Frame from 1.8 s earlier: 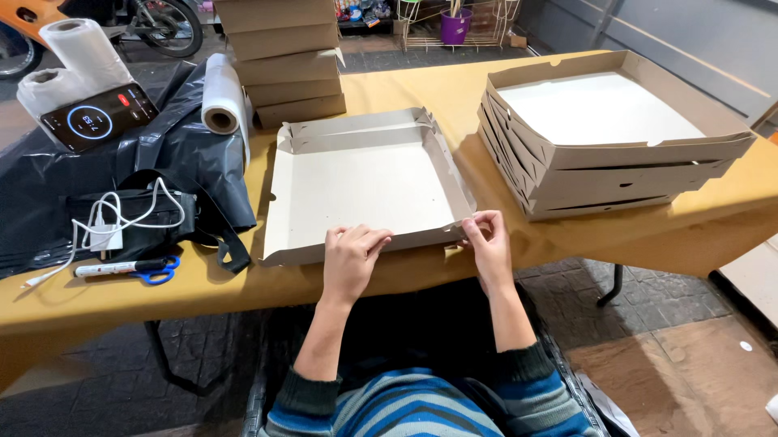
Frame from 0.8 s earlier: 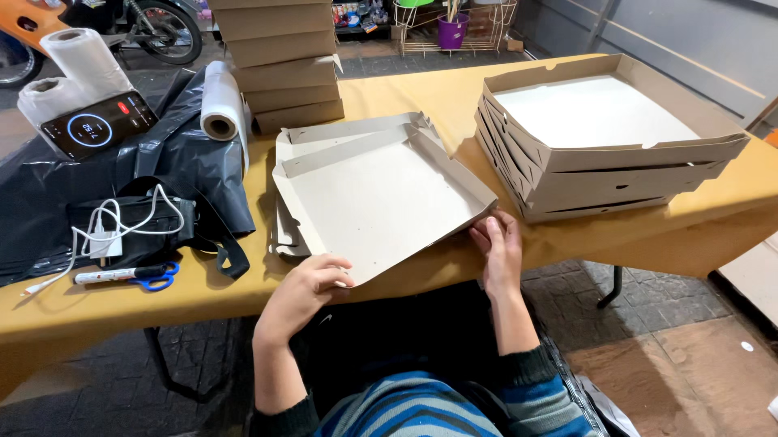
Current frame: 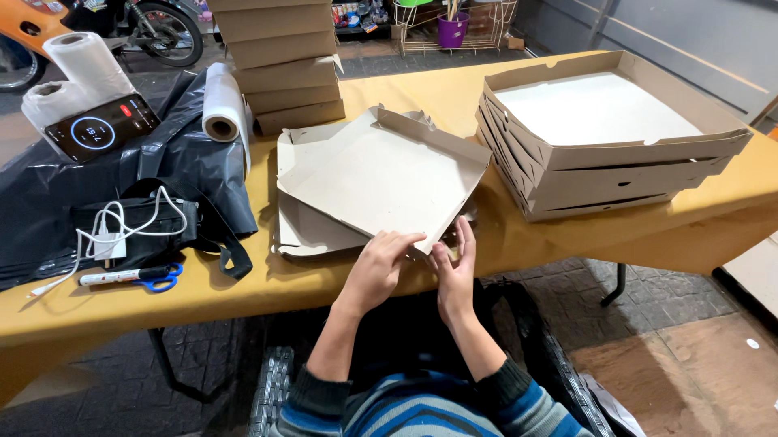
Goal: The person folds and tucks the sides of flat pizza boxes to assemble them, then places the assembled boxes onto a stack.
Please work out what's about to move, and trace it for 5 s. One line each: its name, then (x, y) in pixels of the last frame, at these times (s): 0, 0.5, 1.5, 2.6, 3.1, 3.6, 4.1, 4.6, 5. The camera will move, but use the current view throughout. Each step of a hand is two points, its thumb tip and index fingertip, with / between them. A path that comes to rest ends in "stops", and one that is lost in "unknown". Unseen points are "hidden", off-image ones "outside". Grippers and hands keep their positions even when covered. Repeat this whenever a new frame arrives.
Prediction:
cardboard pizza box tray: (384, 180) (384, 174) (388, 177) (393, 203) (393, 199) (390, 185) (375, 185) (359, 196) (355, 198)
left hand: (405, 252)/(427, 238) (404, 256)/(430, 242) (409, 261)/(433, 237) (343, 290)/(335, 284) (390, 288)/(394, 281) (400, 271)/(420, 257) (412, 276)/(427, 255) (412, 262)/(415, 253) (417, 265)/(419, 252)
right hand: (437, 242)/(465, 218) (418, 252)/(444, 225) (419, 245)/(425, 240) (507, 219)/(500, 221) (458, 233)/(468, 221) (413, 263)/(446, 235) (417, 262)/(448, 231) (422, 257)/(445, 225) (424, 256)/(446, 230)

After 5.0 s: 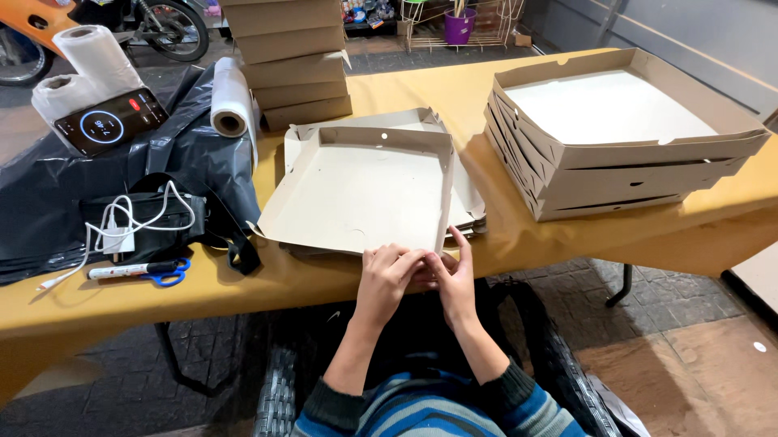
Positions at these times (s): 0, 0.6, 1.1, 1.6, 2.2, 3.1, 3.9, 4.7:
cardboard pizza box tray: (362, 195) (372, 197) (420, 209) (415, 194) (401, 174) (401, 173) (404, 139) (632, 85)
left hand: (424, 263)/(426, 250) (398, 257)/(395, 246) (371, 310)/(367, 287) (393, 286)/(391, 280) (420, 252)/(430, 244) (412, 251)/(428, 229) (359, 231)/(323, 203) (589, 146)/(565, 114)
right hand: (430, 254)/(453, 228) (470, 237)/(467, 224) (542, 219)/(532, 219) (484, 226)/(519, 199) (430, 244)/(459, 213) (440, 236)/(465, 209) (557, 168)/(556, 154) outside

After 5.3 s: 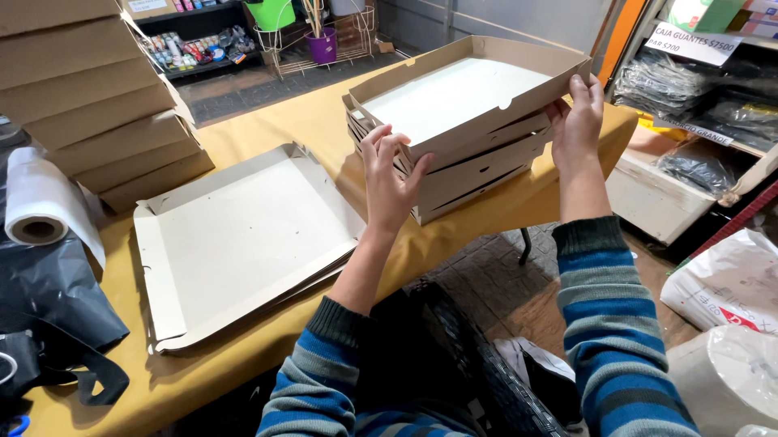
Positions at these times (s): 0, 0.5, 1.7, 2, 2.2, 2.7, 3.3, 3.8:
cardboard pizza box tray: (459, 100) (447, 104) stops
left hand: (429, 155)/(413, 144) (422, 157)/(410, 131) (312, 275)/(308, 265) (294, 280)/(293, 272) (295, 282)/(294, 272) (296, 267)/(295, 271) (290, 272)/(293, 270) (285, 249)/(290, 257)
right hand: (576, 78)/(575, 73) (559, 96)/(567, 85) (345, 205)/(339, 198) (339, 225)/(333, 218) (366, 228)/(357, 222) (361, 232)/(356, 221) (354, 233)/(351, 227) (347, 230)/(349, 224)

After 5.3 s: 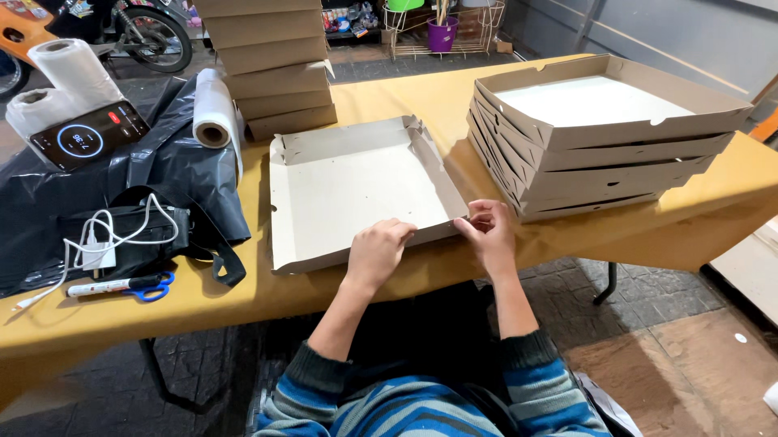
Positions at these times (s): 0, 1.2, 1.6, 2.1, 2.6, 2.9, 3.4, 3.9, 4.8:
cardboard pizza box tray: (361, 194) (362, 202) (365, 202) (356, 191) (356, 190) (359, 190) (380, 193) (392, 202) (386, 201)
left hand: (410, 235)/(414, 232) (316, 289)/(330, 285) (392, 291)/(402, 292) (402, 264)/(415, 258) (398, 262)/(421, 249) (398, 266)/(423, 242) (358, 263)/(362, 237) (326, 280)/(329, 280) (406, 288)/(410, 282)
right hand: (454, 221)/(473, 206) (474, 219)/(480, 216) (454, 229)/(457, 217) (413, 255)/(429, 224) (407, 255)/(438, 219) (412, 248)/(439, 222) (476, 221)/(475, 216) (496, 220)/(492, 218) (438, 242)/(478, 205)

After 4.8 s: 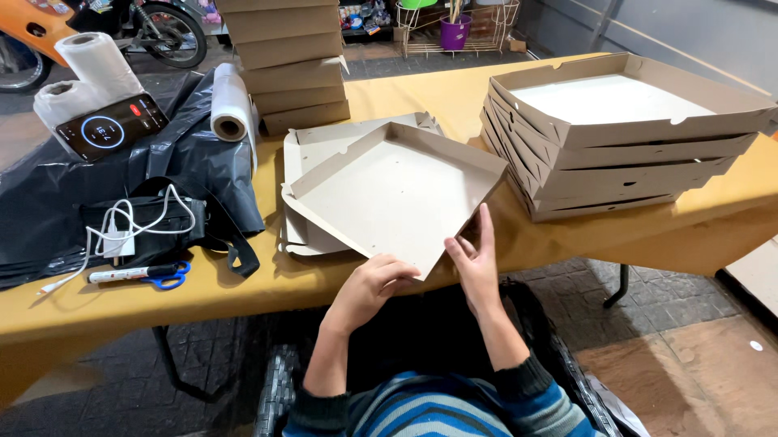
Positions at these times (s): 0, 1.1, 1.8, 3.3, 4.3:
cardboard pizza box tray: (396, 197) (372, 189) (367, 194) (372, 190) (378, 186)
left hand: (414, 284)/(418, 277) (418, 264)/(439, 245) (426, 274)/(437, 248) (392, 272)/(413, 270) (403, 275)/(428, 253)
right hand: (447, 238)/(488, 203) (434, 258)/(458, 231) (453, 247)/(463, 234) (421, 254)/(442, 230) (414, 265)/(447, 232)

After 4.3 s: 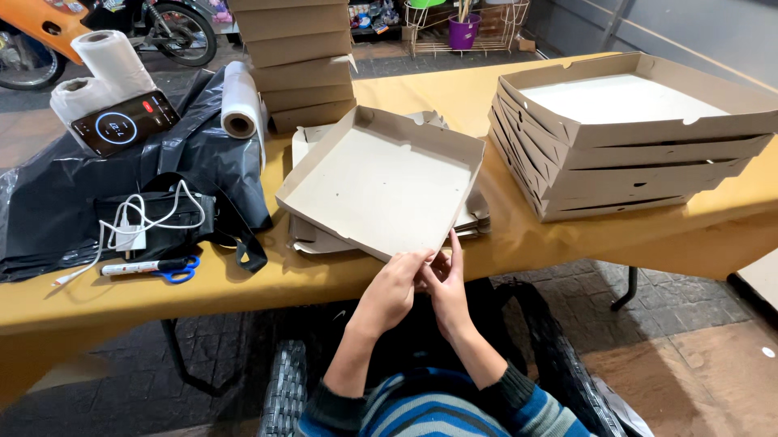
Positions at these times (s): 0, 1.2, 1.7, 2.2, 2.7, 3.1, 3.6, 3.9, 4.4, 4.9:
cardboard pizza box tray: (385, 185) (413, 203) (409, 204) (397, 182) (486, 80) (678, 22) (679, 47) (661, 70) (642, 87) (637, 90)
left hand: (409, 274)/(435, 252) (352, 287)/(353, 278) (345, 287)/(354, 269) (337, 282)/(337, 272) (411, 207)/(406, 206) (556, 133)/(552, 128) (605, 111)/(600, 108) (609, 115)/(590, 118) (605, 135)/(586, 126) (534, 155)/(525, 122)
right hand: (421, 264)/(454, 231) (525, 222)/(516, 225) (527, 225)/(519, 224) (525, 214)/(518, 207) (669, 127)/(654, 117) outside outside outside (777, 98)/outside outside

